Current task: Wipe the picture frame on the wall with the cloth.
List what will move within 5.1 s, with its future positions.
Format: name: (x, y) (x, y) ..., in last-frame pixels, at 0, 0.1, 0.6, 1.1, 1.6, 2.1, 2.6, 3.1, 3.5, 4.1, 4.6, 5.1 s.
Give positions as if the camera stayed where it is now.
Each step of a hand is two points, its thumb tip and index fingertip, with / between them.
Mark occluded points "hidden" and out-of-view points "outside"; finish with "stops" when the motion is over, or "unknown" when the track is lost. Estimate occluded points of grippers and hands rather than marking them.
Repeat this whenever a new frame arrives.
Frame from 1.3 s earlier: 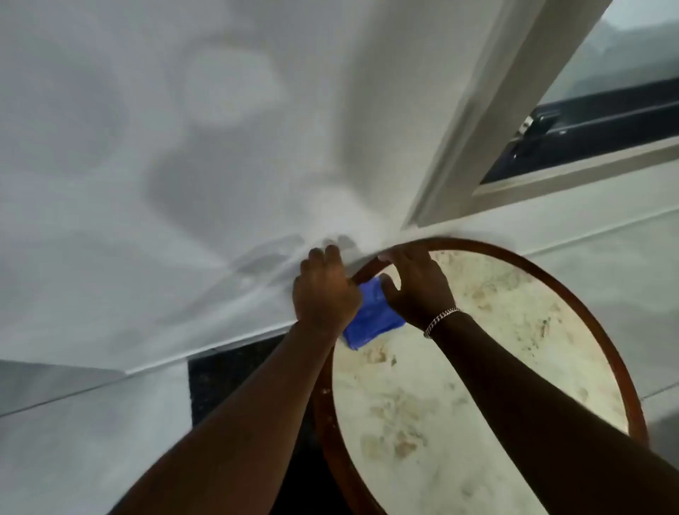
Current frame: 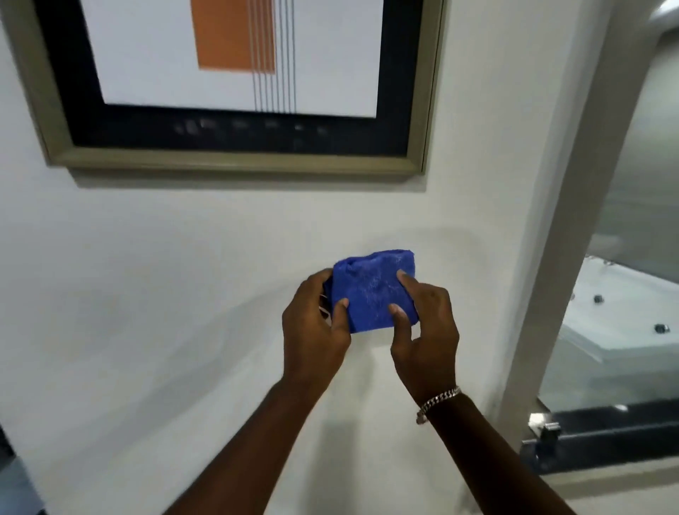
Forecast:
blue cloth: (373, 290) (366, 235) (342, 164) (345, 162) (338, 168) (333, 155) (311, 166) (301, 157) (274, 151) (272, 157) (234, 165) (220, 144)
left hand: (344, 292)/(334, 268) (333, 246)/(323, 218) (314, 175)/(292, 115) (249, 51)/outside (256, 55)/outside (248, 61)/outside (230, 60)/outside (227, 58)/outside (210, 55)/outside (196, 54)/outside (191, 54)/outside (177, 42)/outside
right hand: (398, 300)/(407, 269) (394, 251)/(405, 215) (336, 167)/(359, 135) (329, 150)/(343, 121) (332, 162)/(338, 146) (322, 143)/(331, 132) (306, 162)/(317, 149) (290, 140)/(307, 136) (261, 138)/(278, 134) (259, 145)/(279, 140) (227, 161)/(243, 150) (209, 126)/(230, 128)

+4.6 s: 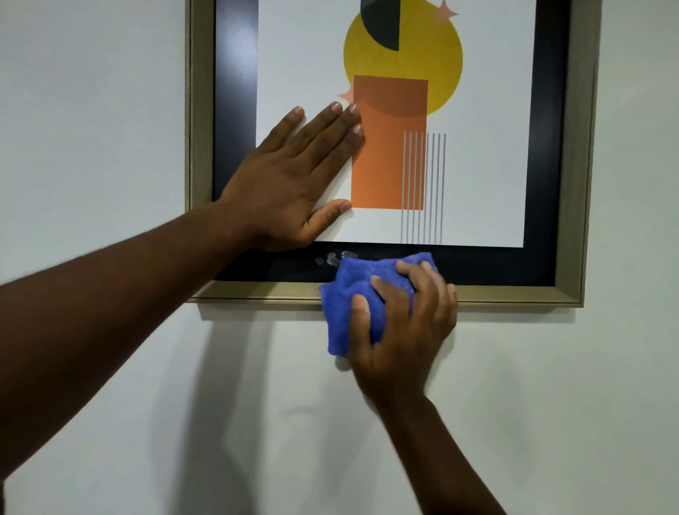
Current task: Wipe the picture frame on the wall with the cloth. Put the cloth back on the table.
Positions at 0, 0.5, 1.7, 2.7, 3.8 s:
blue cloth: (376, 301) (363, 278) (334, 304) (410, 309) outside
left hand: (347, 196)/(355, 122) (337, 187)/(346, 109) (331, 178)/(342, 110) (366, 240)/(344, 172) outside
right hand: (371, 296)/(385, 284) (357, 262)/(370, 261) (317, 300)/(341, 282) (408, 297)/(410, 274) outside

